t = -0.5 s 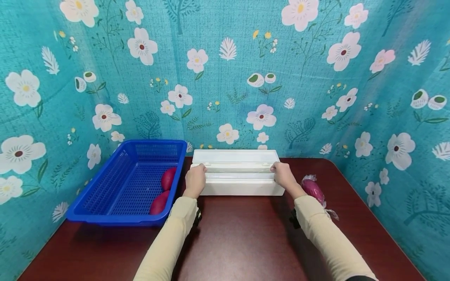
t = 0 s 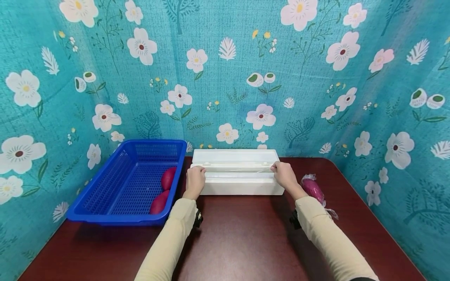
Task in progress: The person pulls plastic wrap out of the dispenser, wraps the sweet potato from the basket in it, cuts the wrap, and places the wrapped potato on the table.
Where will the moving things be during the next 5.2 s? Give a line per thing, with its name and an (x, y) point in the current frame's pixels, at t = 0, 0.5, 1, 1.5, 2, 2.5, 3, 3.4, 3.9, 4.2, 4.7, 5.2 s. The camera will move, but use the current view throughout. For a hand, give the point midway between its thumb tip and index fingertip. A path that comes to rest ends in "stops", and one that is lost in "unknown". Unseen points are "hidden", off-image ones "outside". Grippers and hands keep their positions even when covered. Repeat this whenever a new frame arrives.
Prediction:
clear plastic wrap sheet: (238, 172) (239, 172) (239, 170) (239, 167) (240, 163) (241, 160) (242, 157) (242, 154) (242, 151) (243, 148) (244, 146) (245, 156)
left hand: (209, 170) (209, 169) (209, 165) (208, 157) (208, 151) (207, 143) (208, 135) (207, 129) (208, 121) (208, 117) (208, 113) (208, 136)
right hand: (277, 170) (277, 169) (277, 166) (278, 159) (279, 152) (281, 144) (285, 138) (288, 132) (290, 124) (293, 119) (297, 114) (307, 132)

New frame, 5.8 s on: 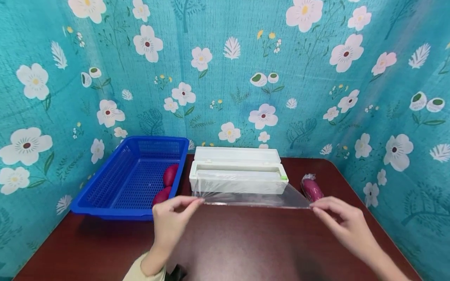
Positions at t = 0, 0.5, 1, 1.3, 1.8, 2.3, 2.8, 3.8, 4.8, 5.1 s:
clear plastic wrap sheet: (247, 192) (248, 217) (245, 224) (244, 226) (244, 227) (241, 226) stops
left hand: (206, 201) (204, 245) (201, 256) (200, 256) (207, 251) (206, 246) (207, 248) (197, 234) (180, 164) (172, 152)
right hand: (316, 211) (311, 233) (298, 245) (295, 250) (291, 249) (287, 247) stops

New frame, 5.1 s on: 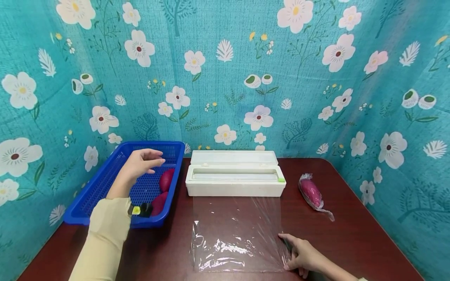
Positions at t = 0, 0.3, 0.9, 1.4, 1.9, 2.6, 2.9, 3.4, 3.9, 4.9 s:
purple sweet potato: (167, 180) (167, 180) (167, 180) (167, 180) (167, 179) (167, 178) (164, 174) (162, 165) (166, 155) (222, 181)
left hand: (166, 157) (160, 152) (163, 166) (168, 174) (168, 178) (167, 179) (164, 174) (162, 164) (164, 153) (220, 179)

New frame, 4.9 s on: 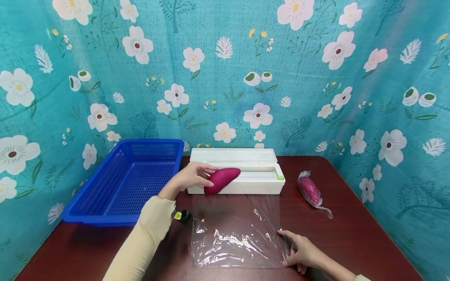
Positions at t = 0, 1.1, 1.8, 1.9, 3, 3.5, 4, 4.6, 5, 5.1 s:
clear plastic wrap sheet: (237, 229) (237, 229) (239, 226) (239, 227) (239, 227) (237, 226) (238, 223) (238, 220) stops
purple sweet potato: (221, 180) (241, 229) (241, 232) stops
left hand: (219, 178) (241, 226) (240, 228) (240, 228) (197, 274) (196, 266) (202, 258) (210, 250) (210, 248) (208, 245)
right hand: (283, 248) (283, 248) (283, 248) (284, 247) (288, 265) (287, 265) (286, 254) (287, 246) (286, 242) (285, 241)

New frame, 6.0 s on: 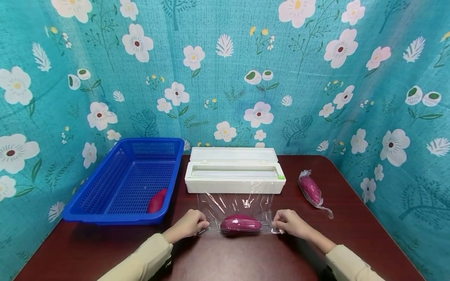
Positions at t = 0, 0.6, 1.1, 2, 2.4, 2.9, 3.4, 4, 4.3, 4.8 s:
clear plastic wrap sheet: (238, 212) (238, 209) (238, 208) (238, 208) (239, 208) (238, 205) (238, 203) (238, 200) (238, 197) (238, 194)
purple sweet potato: (240, 224) (240, 222) (240, 220) (241, 220) (241, 220) (240, 214) (239, 209) (238, 205) (238, 202) (238, 197)
left hand: (211, 225) (220, 221) (224, 229) (223, 224) (224, 224) (221, 220) (223, 208) (227, 207) (227, 202) (226, 196)
right hand: (278, 225) (272, 220) (265, 226) (264, 215) (259, 225) (261, 217) (260, 211) (260, 207) (256, 200) (255, 196)

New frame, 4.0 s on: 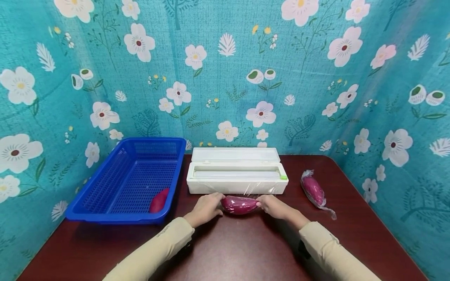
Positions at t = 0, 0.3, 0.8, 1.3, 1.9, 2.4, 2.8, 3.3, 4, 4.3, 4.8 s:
clear plastic wrap sheet: (240, 200) (240, 197) (240, 194) (239, 192) (240, 191) (240, 190) (240, 190) (239, 189) (239, 194) stops
purple sweet potato: (240, 205) (240, 202) (240, 197) (240, 194) (240, 194) (241, 191) (240, 192) (239, 190) (239, 197) stops
left hand: (229, 207) (229, 202) (228, 196) (227, 193) (227, 193) (230, 192) (228, 193) (229, 192) (226, 198) (225, 199) (230, 196)
right hand: (262, 208) (258, 200) (257, 196) (256, 194) (256, 194) (257, 192) (258, 189) (256, 192) (258, 196) (259, 197) (274, 185)

